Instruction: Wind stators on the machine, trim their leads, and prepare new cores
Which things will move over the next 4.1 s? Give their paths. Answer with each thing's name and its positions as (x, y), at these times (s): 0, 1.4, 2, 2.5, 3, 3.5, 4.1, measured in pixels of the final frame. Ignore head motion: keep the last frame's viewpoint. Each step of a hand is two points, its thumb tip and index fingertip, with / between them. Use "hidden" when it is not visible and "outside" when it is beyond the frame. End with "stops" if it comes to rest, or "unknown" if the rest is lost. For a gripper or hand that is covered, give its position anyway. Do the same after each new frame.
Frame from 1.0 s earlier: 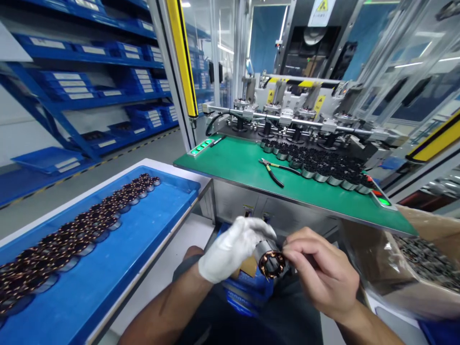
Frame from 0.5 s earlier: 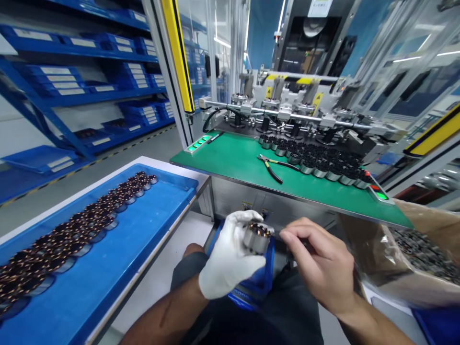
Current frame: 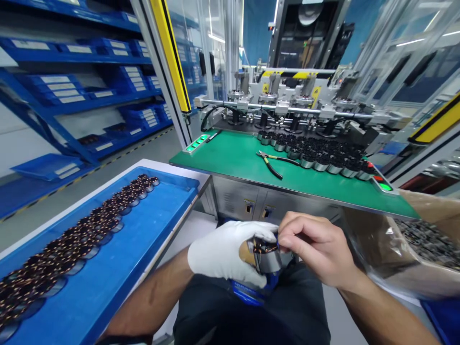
copper-wound stator: (267, 257) (241, 230) (210, 231) (230, 228) (235, 232) (239, 238) (236, 242)
black and yellow wire cutters: (271, 162) (271, 162) (268, 168) (259, 266) (261, 262) (261, 263) (250, 264)
left hand: (264, 286)/(279, 251) (245, 238)/(242, 224) (216, 236)/(213, 225) (232, 238)/(229, 223) (237, 241)/(239, 227) (243, 248)/(238, 225) (244, 251)/(238, 231)
right hand: (279, 236)/(285, 252) (261, 229)/(273, 243) (262, 176)/(266, 167) (269, 299)/(259, 257) (269, 290)/(257, 250) (274, 305)/(257, 258) (270, 299)/(255, 256)

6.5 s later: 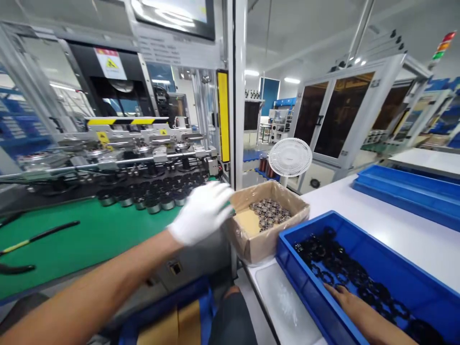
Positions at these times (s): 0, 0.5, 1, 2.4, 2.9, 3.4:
steel stator core: hidden hidden hidden (283, 304) (284, 279) (285, 288)
black plastic insulator ring: hidden hidden hidden (293, 310) (279, 285) (286, 300)
left hand: (227, 208)/(228, 199) (263, 210)/(259, 207) (281, 206)/(275, 202) (309, 334)/(294, 281) (291, 292)/(289, 267) (295, 300)/(288, 277)

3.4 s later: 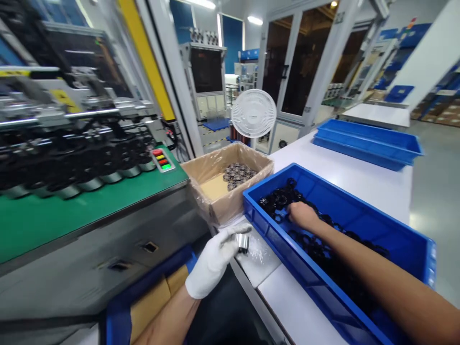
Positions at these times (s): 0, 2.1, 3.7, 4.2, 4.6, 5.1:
steel stator core: (242, 241) (194, 238) hidden hidden hidden hidden
left hand: (249, 249)/(247, 230) (198, 241)/(192, 225) unknown

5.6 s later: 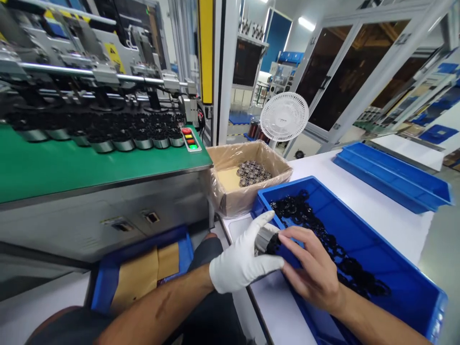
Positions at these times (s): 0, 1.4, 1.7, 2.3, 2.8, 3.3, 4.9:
steel stator core: (264, 240) (261, 231) (256, 243) (258, 246) (257, 246) (257, 246) hidden
black plastic insulator ring: (274, 244) (259, 240) (247, 243) (251, 244) (250, 244) (249, 244) hidden
black plastic insulator ring: hidden hidden (284, 226) (269, 251) (266, 251) (267, 251) hidden
left hand: (287, 266)/(275, 214) (262, 233)/(263, 222) (275, 265)/(266, 233) (283, 277)/(268, 228) (282, 272)/(269, 229) (280, 268)/(270, 229) (77, 122)/(60, 106)
right hand: (285, 255)/(279, 239) (289, 226)/(292, 222) (289, 219)/(285, 215) (278, 260)/(273, 240) (277, 263)/(270, 245) (278, 265)/(271, 245) unknown

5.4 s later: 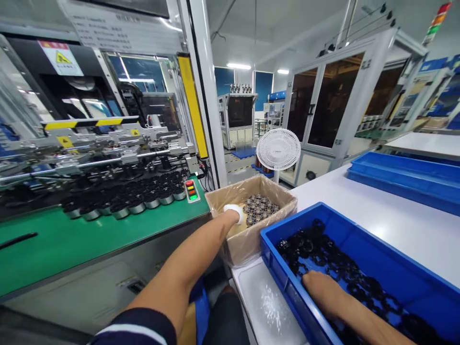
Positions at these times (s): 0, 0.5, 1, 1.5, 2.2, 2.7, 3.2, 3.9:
steel stator core: hidden hidden (250, 292) (264, 315) (262, 306) (261, 301) (274, 293) (257, 314)
black plastic insulator ring: hidden hidden (278, 295) (275, 320) (271, 312) (271, 309) (262, 293) (247, 313)
right hand: (310, 285)/(305, 291) (316, 276)/(309, 286) (287, 286)/(283, 289) (289, 311)/(275, 307) (283, 335)/(272, 305) (270, 330)/(269, 300) (322, 271)/(325, 262) (287, 341)/(276, 306)

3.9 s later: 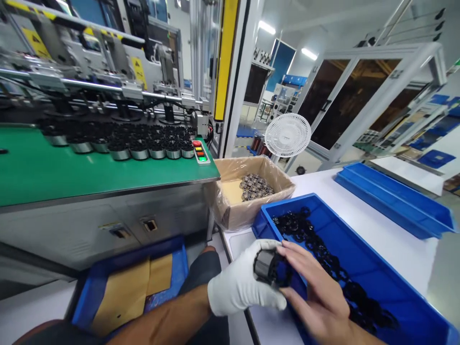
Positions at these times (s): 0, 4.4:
left hand: (287, 312)/(283, 248) (256, 263)/(257, 226)

